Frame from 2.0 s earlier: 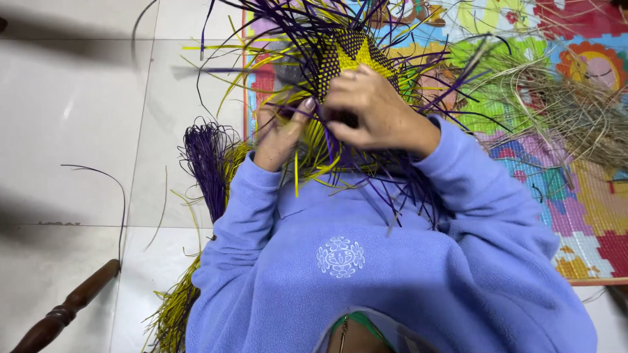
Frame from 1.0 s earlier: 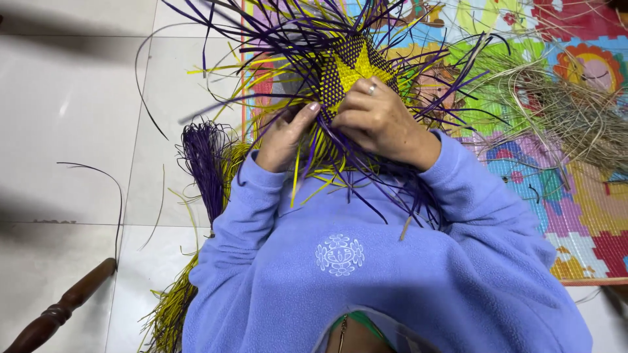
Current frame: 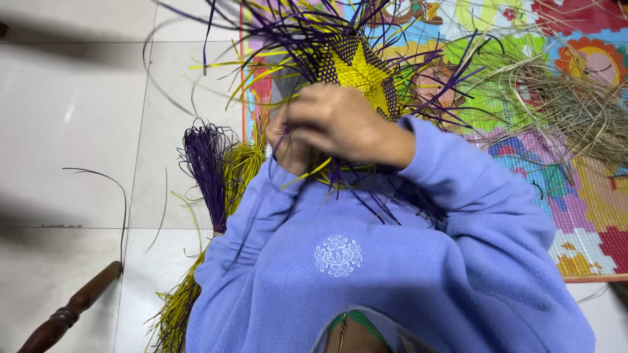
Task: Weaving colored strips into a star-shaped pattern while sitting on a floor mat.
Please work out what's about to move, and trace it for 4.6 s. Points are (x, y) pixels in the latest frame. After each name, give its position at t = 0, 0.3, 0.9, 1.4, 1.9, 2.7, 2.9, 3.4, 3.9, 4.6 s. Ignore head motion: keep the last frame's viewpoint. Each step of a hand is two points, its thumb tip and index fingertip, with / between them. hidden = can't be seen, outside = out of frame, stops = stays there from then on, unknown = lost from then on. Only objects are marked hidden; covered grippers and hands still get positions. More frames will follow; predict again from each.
left hand: (318, 118)/(314, 109) (309, 109)/(306, 109) (313, 108)/(305, 113) (292, 114)/(298, 103) (305, 113)/(301, 124) (307, 117)/(303, 111) (304, 115)/(303, 111) (299, 112)/(304, 108) (300, 108)/(306, 105) (303, 108)/(305, 104)
right hand: (294, 137)/(299, 128) (276, 190)/(285, 181) (287, 193)/(274, 184) (381, 68)/(338, 75) (330, 114)/(326, 99) (314, 105)/(309, 94) (315, 103)/(311, 94) (310, 99)/(306, 91) (315, 97)/(313, 89) (300, 86)/(295, 82)

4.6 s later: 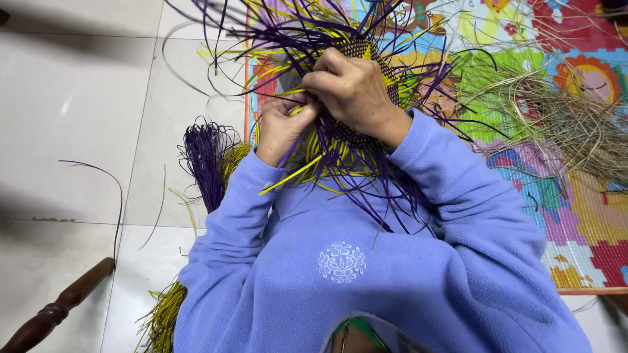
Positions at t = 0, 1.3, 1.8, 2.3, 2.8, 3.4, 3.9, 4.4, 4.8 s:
left hand: (312, 108)/(314, 105) (317, 101)/(315, 104) (306, 108)/(309, 102) (311, 114)/(310, 104) (313, 121)/(315, 116) (313, 114)/(316, 111) (315, 114)/(316, 111) (316, 109)/(316, 110) (326, 126)/(327, 125)
right hand: (312, 86)/(308, 82) (327, 123)/(335, 125) (333, 112)/(333, 94) (320, 106)/(313, 96) (321, 103)/(316, 96) (324, 110)/(323, 111) (316, 92)/(308, 97) (332, 144)/(343, 124) (344, 151)/(350, 129)

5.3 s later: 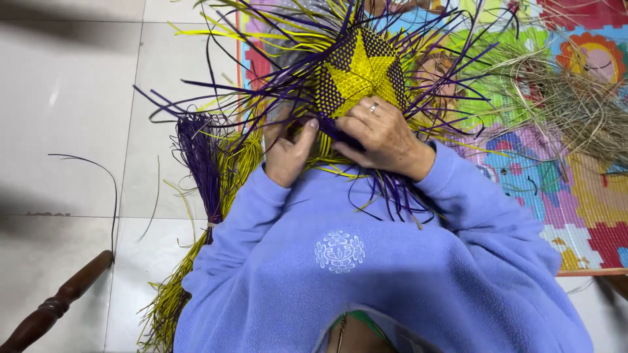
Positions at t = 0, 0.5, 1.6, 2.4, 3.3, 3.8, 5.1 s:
left hand: (317, 122)/(307, 108) (320, 125)/(311, 119) (320, 117)/(309, 113) (316, 121)/(313, 121) (307, 118)/(305, 117) (298, 109)/(302, 103) (305, 114)/(301, 104)
right hand: (330, 141)/(337, 125) (330, 138)/(329, 121) (337, 110)/(334, 107) (296, 169)/(291, 163) (320, 108)/(324, 100) (308, 103)/(311, 103) (315, 103)/(313, 96)

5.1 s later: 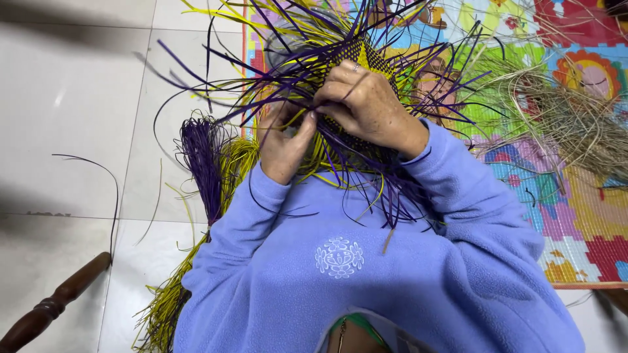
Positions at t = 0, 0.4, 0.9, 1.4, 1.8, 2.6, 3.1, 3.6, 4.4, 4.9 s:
left hand: (312, 118)/(307, 109) (304, 113)/(305, 115) (314, 114)/(314, 122) (311, 120)/(311, 123) (307, 113)/(309, 122) (321, 113)/(309, 103) (313, 113)/(307, 110) (297, 119)/(298, 113) (302, 117)/(305, 121) (299, 120)/(303, 120)
right hand: (322, 109)/(321, 102) (322, 118)/(321, 118) (326, 113)/(322, 118) (316, 102)/(312, 102) (317, 122)/(318, 120) (325, 105)/(313, 95) (350, 89)/(346, 82) (302, 163)/(285, 153) (312, 107)/(310, 105) (309, 108)/(310, 102)

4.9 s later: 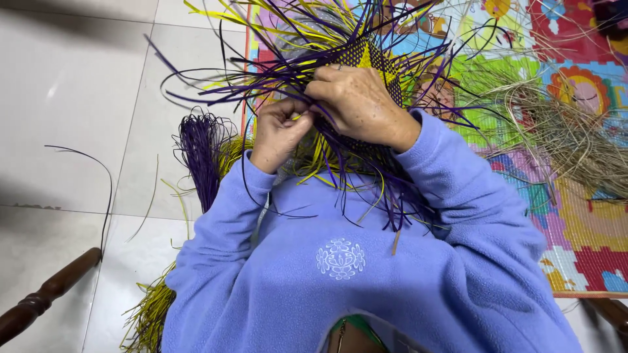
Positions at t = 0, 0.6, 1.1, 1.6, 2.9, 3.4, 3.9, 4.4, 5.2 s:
left hand: (307, 118)/(310, 118) (307, 111)/(303, 108) (311, 116)/(311, 112) (310, 108)/(313, 106) (316, 112)/(315, 112) (311, 113)/(309, 115) (312, 108)/(306, 102) (313, 109)/(308, 105) (304, 109)/(300, 105)
right hand: (319, 106)/(320, 99) (318, 106)/(321, 99) (320, 103)/(323, 107) (319, 101)/(321, 97) (344, 138)/(343, 135) (342, 34)/(326, 4) (374, 89)/(369, 89) (320, 100)/(316, 97) (308, 164)/(293, 147)

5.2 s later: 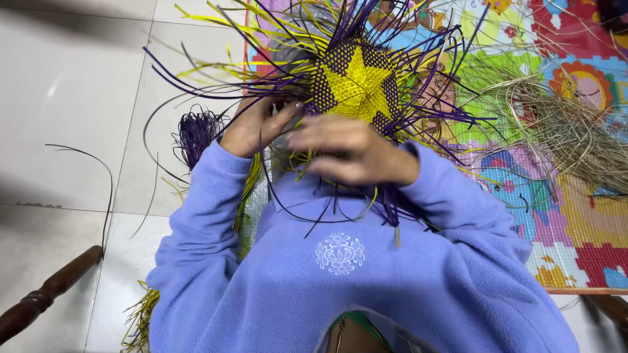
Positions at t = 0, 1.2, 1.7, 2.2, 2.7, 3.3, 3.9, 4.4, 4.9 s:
right hand: (307, 162)/(292, 145) (342, 116)/(337, 92) (321, 99)/(315, 96) (315, 108)/(310, 102) (312, 93)/(310, 86) (314, 90)/(310, 88) (312, 101)/(310, 91) (301, 148)/(311, 124) (366, 189)/(345, 190)

